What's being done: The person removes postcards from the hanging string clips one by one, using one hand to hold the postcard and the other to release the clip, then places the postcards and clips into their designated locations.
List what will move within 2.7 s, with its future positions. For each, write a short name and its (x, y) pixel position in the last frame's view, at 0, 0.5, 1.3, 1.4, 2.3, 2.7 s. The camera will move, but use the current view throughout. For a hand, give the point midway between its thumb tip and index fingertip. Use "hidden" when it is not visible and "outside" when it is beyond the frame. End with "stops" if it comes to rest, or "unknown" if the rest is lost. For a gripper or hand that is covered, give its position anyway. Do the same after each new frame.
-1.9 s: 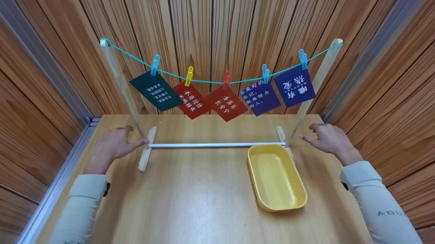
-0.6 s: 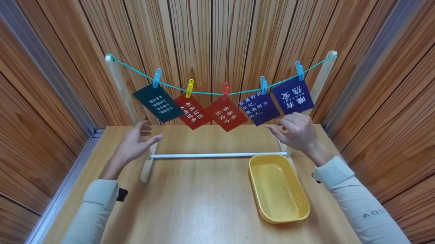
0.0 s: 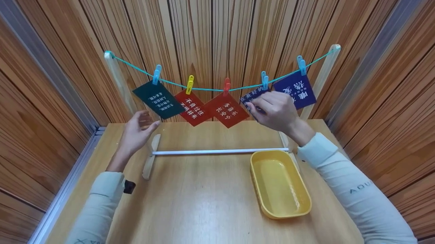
left hand: (157, 117) (158, 110) (160, 105) (162, 106) (162, 103) (160, 101)
right hand: (252, 106) (227, 94) (195, 74) (192, 74) (161, 69) (154, 72)

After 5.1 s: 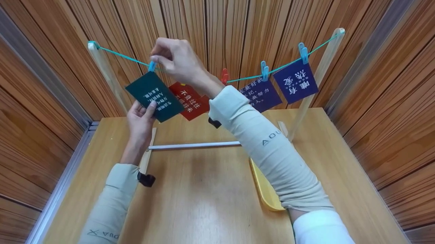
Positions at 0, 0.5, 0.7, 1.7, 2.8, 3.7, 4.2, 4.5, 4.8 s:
dark green postcard: (154, 97) (154, 100) (155, 102) (164, 117) (181, 137) (207, 161) (215, 173) (223, 179) (225, 182)
light blue clothespin: (153, 65) (161, 64) (165, 65) (186, 85) (216, 112) (236, 130) (243, 140) (248, 144) (250, 147)
left hand: (153, 98) (153, 101) (154, 102) (161, 116) (180, 133) (203, 156) (211, 169) (220, 175) (222, 177)
right hand: (154, 58) (163, 58) (167, 60) (187, 83) (215, 113) (233, 131) (239, 142) (244, 147) (246, 149)

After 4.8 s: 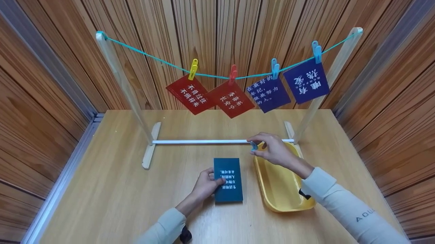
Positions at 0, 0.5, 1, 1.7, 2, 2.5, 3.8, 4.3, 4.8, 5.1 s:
light blue clothespin: (255, 146) (266, 150) (268, 155) (266, 157) (266, 158) (267, 157) hidden hidden hidden hidden
left hand: (226, 176) (227, 177) (223, 175) (226, 175) (226, 175) (225, 175) (224, 176) (221, 170) (212, 155) (206, 148)
right hand: (251, 148) (263, 153) (269, 155) (269, 156) (271, 155) (272, 155) (265, 154) (258, 149) (249, 140) (242, 136)

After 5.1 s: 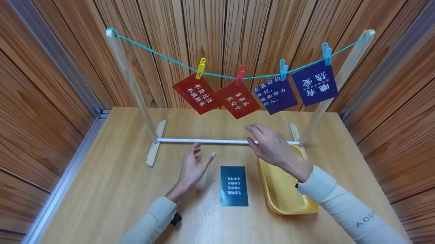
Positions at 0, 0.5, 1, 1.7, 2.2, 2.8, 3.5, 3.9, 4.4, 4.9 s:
left hand: (210, 148) (205, 139) (200, 129) (191, 117) (192, 106) (192, 100) (198, 96) stops
right hand: (247, 137) (242, 121) (238, 111) (231, 95) (226, 86) (219, 77) (208, 70) (202, 66) stops

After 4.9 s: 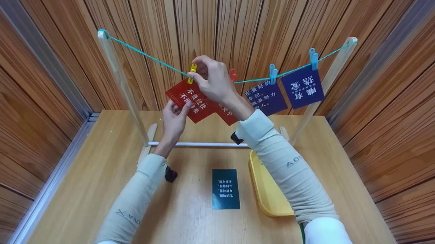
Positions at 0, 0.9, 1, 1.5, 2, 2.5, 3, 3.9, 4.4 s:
red postcard with two lines of four characters: (192, 100) (191, 101) (190, 102) (189, 104) (190, 109) (193, 115) (194, 121) (200, 135) (206, 145)
yellow clothespin: (192, 73) (193, 72) (193, 71) (196, 68) (201, 67) (205, 74) (213, 87) (222, 112) (233, 128)
left hand: (191, 99) (190, 101) (190, 101) (189, 103) (190, 108) (192, 114) (194, 119) (200, 132) (206, 141)
right hand: (193, 70) (194, 68) (195, 66) (198, 64) (204, 63) (209, 72) (217, 85) (224, 114) (232, 130)

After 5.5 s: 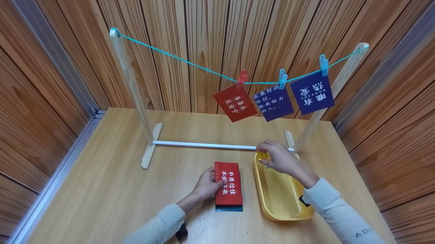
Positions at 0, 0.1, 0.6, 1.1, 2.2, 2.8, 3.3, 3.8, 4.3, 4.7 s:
yellow clothespin: (262, 156) (263, 159) (265, 168) (263, 172) hidden hidden hidden hidden (271, 170) (271, 170)
left hand: (228, 175) (229, 177) (229, 179) (225, 182) (226, 183) (226, 182) (226, 182) (223, 173) (224, 160) (226, 145)
right hand: (260, 158) (261, 161) (267, 171) (268, 174) (270, 169) (268, 168) (268, 169) (265, 162) (262, 154) (260, 137)

